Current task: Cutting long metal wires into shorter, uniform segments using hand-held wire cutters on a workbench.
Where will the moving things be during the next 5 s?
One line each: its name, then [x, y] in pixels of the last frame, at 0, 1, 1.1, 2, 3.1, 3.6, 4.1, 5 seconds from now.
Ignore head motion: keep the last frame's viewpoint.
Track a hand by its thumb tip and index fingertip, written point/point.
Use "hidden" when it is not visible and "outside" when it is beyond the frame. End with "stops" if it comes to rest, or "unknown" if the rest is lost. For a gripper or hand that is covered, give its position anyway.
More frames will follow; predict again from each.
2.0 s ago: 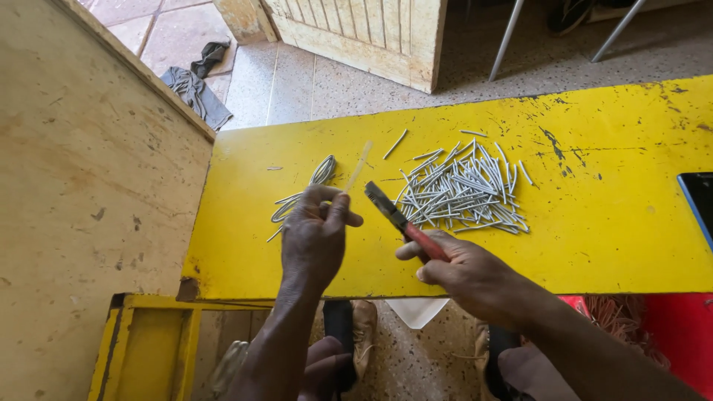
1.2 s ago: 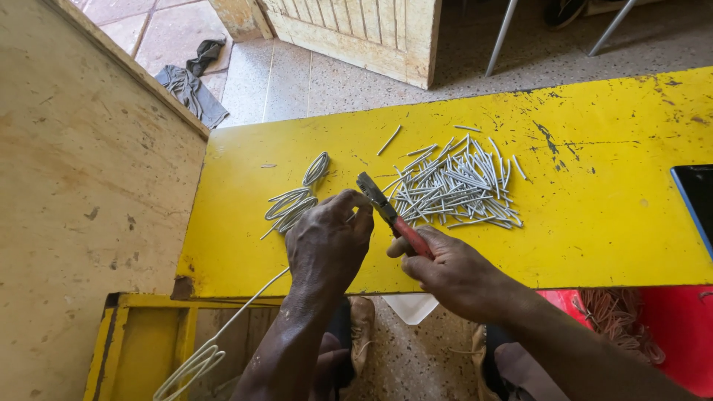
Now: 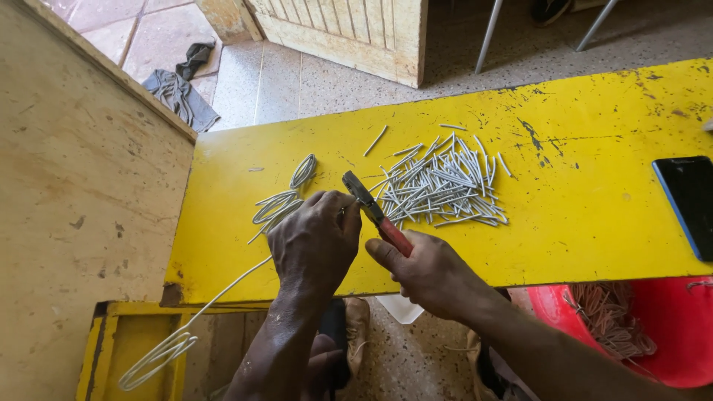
red-handled pliers: [380, 219] [390, 211] [396, 217] [391, 232] [379, 233] [378, 228] [376, 224] [406, 226]
long looped metal wire: [187, 327] [209, 323] [223, 314] [243, 293] [220, 256] [225, 251] [229, 287] [265, 269]
left hand: [354, 201]/[354, 203] [339, 201]/[348, 193] [337, 206]/[348, 195] [345, 207]/[344, 206] [354, 201]/[354, 211] [353, 199]/[357, 204] [352, 206]/[349, 209] [356, 218]/[355, 204]
right hand: [371, 243]/[386, 254] [386, 236]/[391, 237] [382, 234]/[373, 246] [386, 273]/[391, 278] [365, 251]/[375, 274] [368, 254]/[374, 277] [369, 257]/[376, 269] [394, 252]/[396, 262]

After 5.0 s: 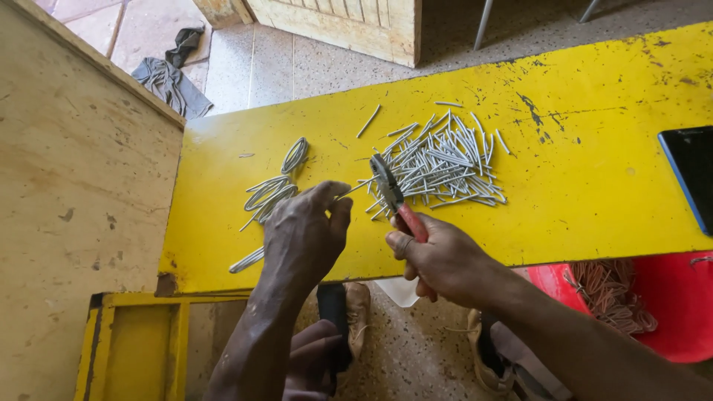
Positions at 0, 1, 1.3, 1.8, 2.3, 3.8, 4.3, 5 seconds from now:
red-handled pliers: [400, 208] [379, 207] [385, 214] [374, 200] [382, 207] [386, 216] [391, 210] [365, 203]
long looped metal wire: [256, 256] [257, 254] [261, 252] [260, 244] [258, 250] [350, 200] [357, 193] [330, 191]
left hand: [348, 201]/[348, 187] [347, 181]/[354, 179] [355, 186]/[365, 184] [336, 173]/[346, 168] [337, 191]/[350, 183] [346, 196]/[355, 195] [352, 186]/[363, 186] [332, 184]/[337, 177]
right hand: [388, 235]/[391, 245] [362, 228]/[373, 247] [368, 240]/[376, 261] [353, 225]/[361, 248] [376, 240]/[373, 244] [393, 239]/[387, 228] [391, 238]/[386, 225] [356, 224]/[375, 247]

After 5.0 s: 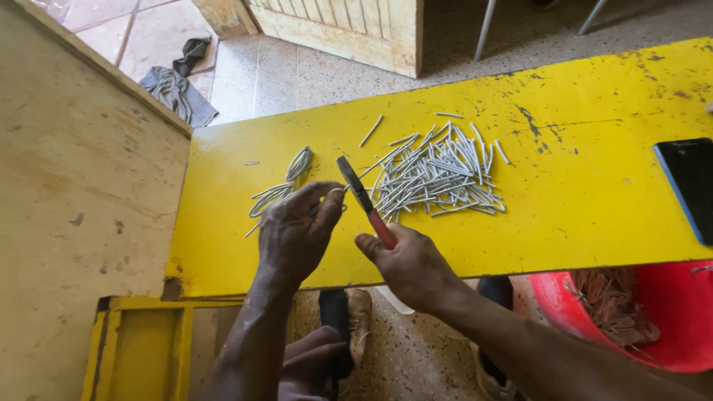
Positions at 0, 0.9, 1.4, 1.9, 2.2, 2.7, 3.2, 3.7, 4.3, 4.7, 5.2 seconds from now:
red-handled pliers: [369, 211] [351, 239] [343, 254] [333, 253] [325, 253] [312, 253] stops
long looped metal wire: [334, 198] [312, 190] [345, 199] [370, 186] [364, 187] [392, 212] [402, 218] [372, 220] [347, 233] [329, 217] [333, 221]
left hand: [337, 192]/[341, 185] [296, 183]/[310, 184] [345, 195]/[343, 201] [369, 189]/[368, 192] [362, 176]/[364, 181] [380, 183]/[387, 199] [367, 175]/[373, 200] [314, 171]/[325, 186] [325, 165]/[336, 206] [268, 157]/[308, 185] [257, 170]/[304, 206]
right hand: [360, 231]/[378, 254] [369, 265]/[366, 236] [353, 275]/[344, 239] [344, 295]/[338, 260] [327, 273]/[333, 252] [388, 191]/[393, 183] [392, 194]/[389, 194] [401, 172]/[411, 161] [360, 220]/[368, 250] [350, 207]/[353, 238] [346, 223]/[333, 235]

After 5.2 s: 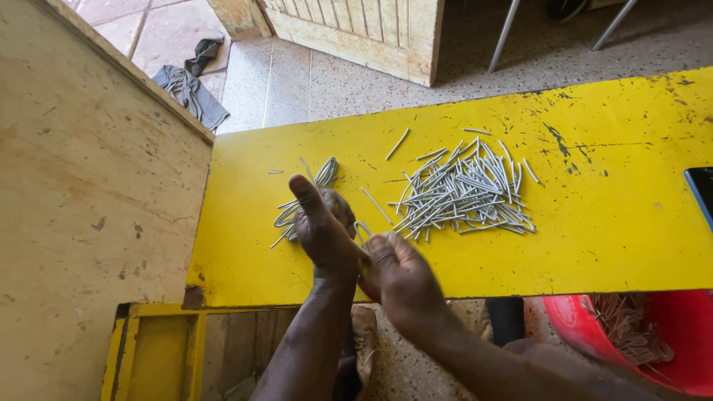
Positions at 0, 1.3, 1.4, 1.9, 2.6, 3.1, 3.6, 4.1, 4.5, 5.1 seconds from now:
long looped metal wire: [362, 236] [363, 267] [364, 266] [367, 261] [387, 270] [425, 232] [443, 237] [476, 218] [435, 187] [409, 184]
left hand: [292, 184]/[335, 221] [303, 171]/[334, 194] [308, 173]/[339, 191] [331, 170]/[349, 197] [340, 192]/[347, 177] [390, 224]/[404, 190] [411, 234]/[415, 225] [489, 247]/[469, 237] [433, 210]/[431, 200] [385, 185]/[392, 188]
right hand: [374, 238]/[359, 249] [373, 251]/[353, 257] [374, 255]/[355, 253] [372, 249]/[368, 261] [377, 236]/[375, 256] [418, 191]/[401, 225] [423, 191]/[419, 220] [496, 139]/[477, 186] [463, 158]/[424, 169] [413, 185]/[396, 201]

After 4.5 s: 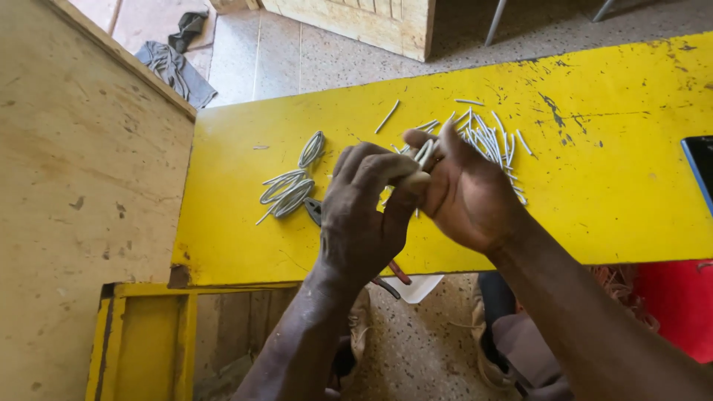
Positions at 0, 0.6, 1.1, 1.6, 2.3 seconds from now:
long looped metal wire: [424, 156] [397, 152] [418, 157] [410, 202] [417, 216]
left hand: [420, 178]/[419, 169] [369, 152]/[377, 156] [385, 153]/[395, 155] [394, 161]/[404, 184] [406, 191]/[422, 212]
right hand: [454, 126]/[414, 138] [402, 155]/[384, 172] [446, 134]/[423, 158] [437, 139]/[428, 168] [428, 149]/[433, 180]

